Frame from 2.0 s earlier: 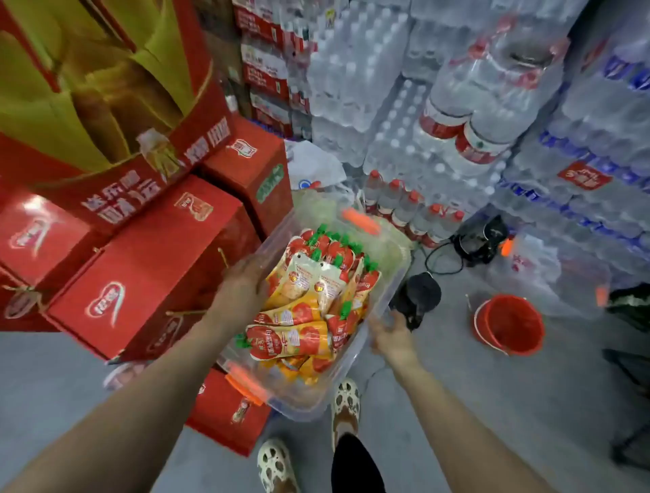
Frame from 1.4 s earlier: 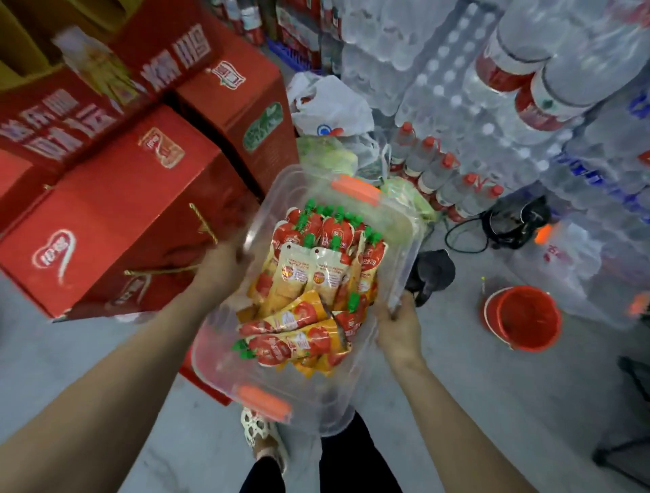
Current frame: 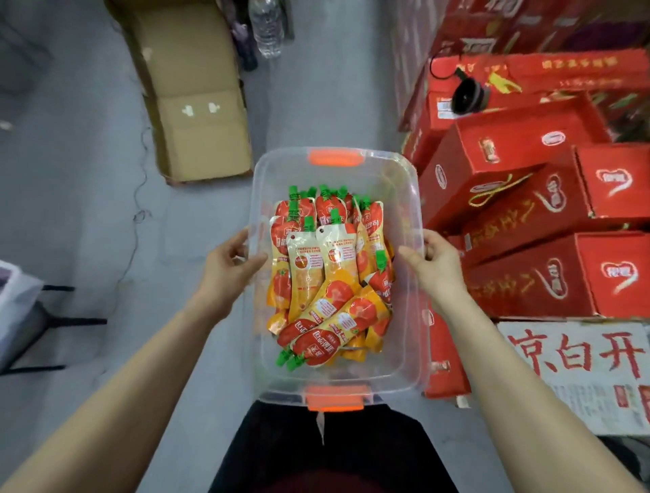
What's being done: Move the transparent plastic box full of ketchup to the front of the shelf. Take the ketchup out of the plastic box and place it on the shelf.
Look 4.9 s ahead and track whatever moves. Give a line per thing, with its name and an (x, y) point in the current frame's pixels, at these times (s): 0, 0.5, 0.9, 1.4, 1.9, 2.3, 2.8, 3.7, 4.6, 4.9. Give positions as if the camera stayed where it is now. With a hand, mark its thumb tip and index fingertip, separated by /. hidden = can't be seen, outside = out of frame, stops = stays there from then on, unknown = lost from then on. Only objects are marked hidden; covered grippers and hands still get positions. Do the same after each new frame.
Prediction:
transparent plastic box with orange latches: (336, 280) (296, 48) outside outside outside outside outside outside outside outside
ketchup pouch with green cap: (305, 269) (272, 53) outside outside outside outside outside outside outside outside
ketchup pouch with green cap: (319, 310) (282, 74) outside outside outside outside outside outside outside outside
ketchup pouch with green cap: (338, 327) (299, 92) outside outside outside outside outside outside stops
ketchup pouch with green cap: (339, 254) (301, 46) outside outside outside outside outside outside stops
left hand: (267, 250)/(258, 223) (241, 35)/(229, 27) outside outside outside outside outside outside outside outside
right hand: (398, 248)/(407, 236) (347, 38)/(363, 40) outside outside outside outside outside outside outside outside

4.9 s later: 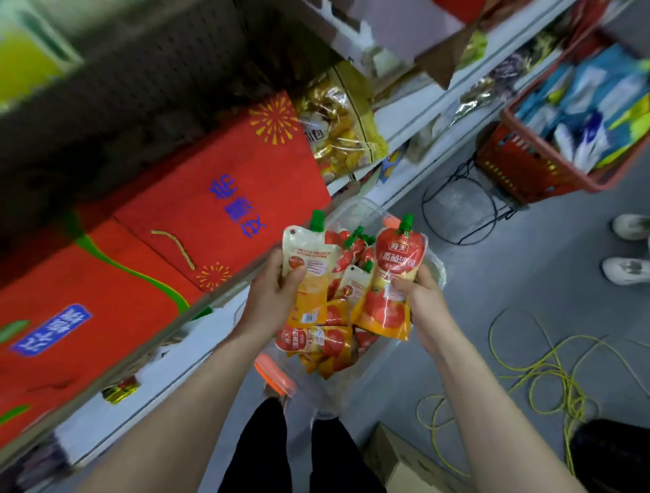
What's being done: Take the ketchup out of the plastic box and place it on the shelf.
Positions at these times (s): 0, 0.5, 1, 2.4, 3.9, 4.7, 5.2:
ketchup pouch with green cap: (391, 280) (269, 286) outside hidden hidden hidden hidden
ketchup pouch with green cap: (308, 272) (111, 425) outside hidden hidden hidden hidden
left hand: (303, 267)/(303, 260) (129, 423)/(142, 420) unknown
right hand: (391, 288)/(392, 265) (233, 292)/(237, 260) unknown

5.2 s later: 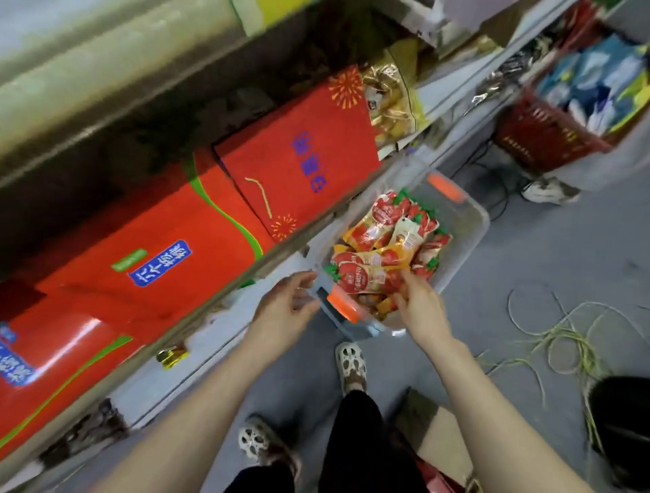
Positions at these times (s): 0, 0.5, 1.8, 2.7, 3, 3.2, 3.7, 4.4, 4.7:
ketchup pouch with green cap: (371, 258) (369, 255) (370, 250) outside hidden hidden hidden hidden hidden
ketchup pouch with green cap: (366, 278) (377, 272) (308, 276) hidden hidden hidden hidden hidden hidden
left hand: (315, 301)/(317, 277) (362, 276)/(355, 262) (309, 268)/(302, 261) unknown
right hand: (401, 298)/(398, 274) (391, 249)/(386, 251) (358, 248)/(361, 237) unknown

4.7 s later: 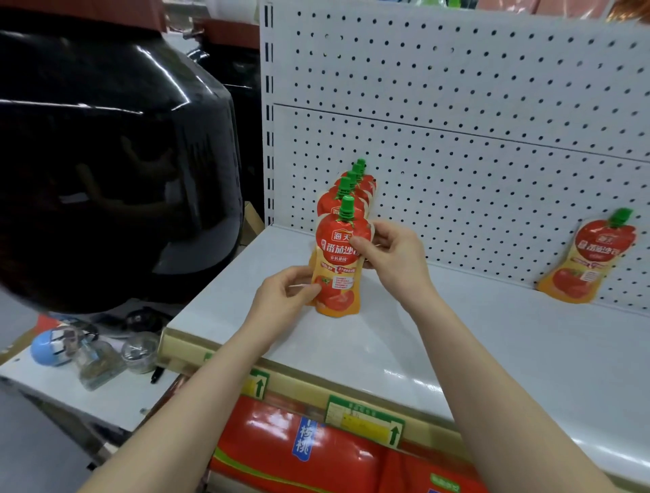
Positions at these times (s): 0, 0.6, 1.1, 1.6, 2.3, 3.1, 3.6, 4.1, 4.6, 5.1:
ketchup pouch with green cap: (340, 263) (333, 247) stops
ketchup pouch with green cap: outside outside outside outside outside outside outside outside (509, 363) (421, 237)
ketchup pouch with green cap: hidden hidden hidden outside outside outside outside outside (384, 361) (383, 284)
left hand: (318, 284)/(319, 270) (318, 277)/(317, 260) (335, 316)/(341, 292) outside outside outside outside outside (381, 349)/(382, 328) (382, 280)/(376, 263)
right hand: (352, 238)/(351, 233) (345, 221)/(346, 214) (408, 298)/(404, 288) outside outside outside outside outside (537, 323)/(528, 317) (432, 216)/(434, 219)

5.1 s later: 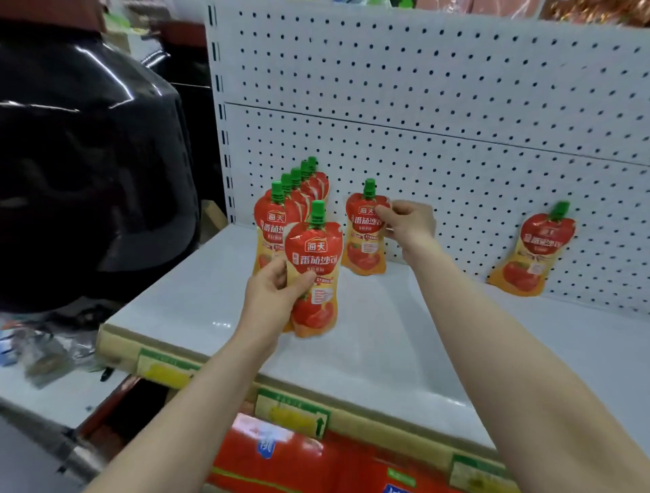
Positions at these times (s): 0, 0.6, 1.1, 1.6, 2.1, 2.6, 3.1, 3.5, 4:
ketchup pouch with green cap: (366, 232) (351, 213) (353, 193) stops
ketchup pouch with green cap: (313, 276) (329, 271) (354, 269) (352, 233) (345, 223) (347, 214) stops
left hand: (313, 273)/(310, 257) (328, 269)/(326, 255) (351, 273)/(347, 253) (345, 277)/(335, 248) (344, 271)/(333, 243) (357, 280)/(362, 264) outside outside outside
right hand: (375, 211)/(376, 214) (365, 189)/(367, 188) (369, 242)/(372, 241) (366, 210)/(373, 218) (358, 202)/(362, 207) (412, 244)/(407, 245) outside outside outside

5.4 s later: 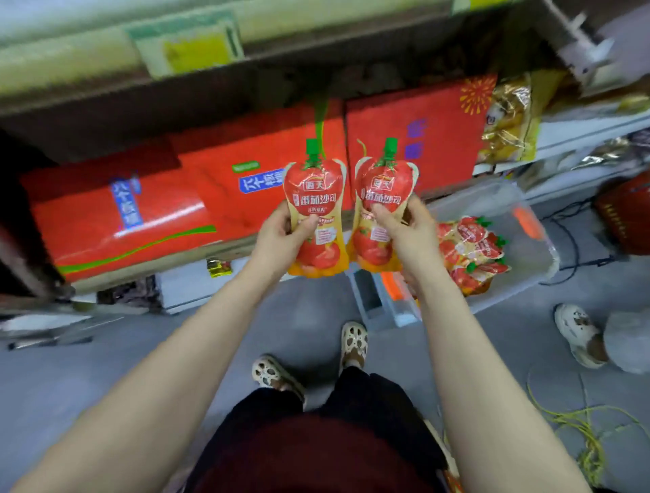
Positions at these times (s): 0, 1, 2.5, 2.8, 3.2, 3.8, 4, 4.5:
ketchup pouch with green cap: (380, 213) outside outside outside outside outside hidden hidden
ketchup pouch with green cap: (316, 217) outside outside outside outside outside outside hidden
left hand: (315, 221)/(316, 209) outside outside outside outside outside (35, 22)/outside (418, 244)/(433, 227)
right hand: (372, 205)/(378, 195) outside outside outside outside outside (230, 53)/(228, 23) (475, 283)/(486, 273)

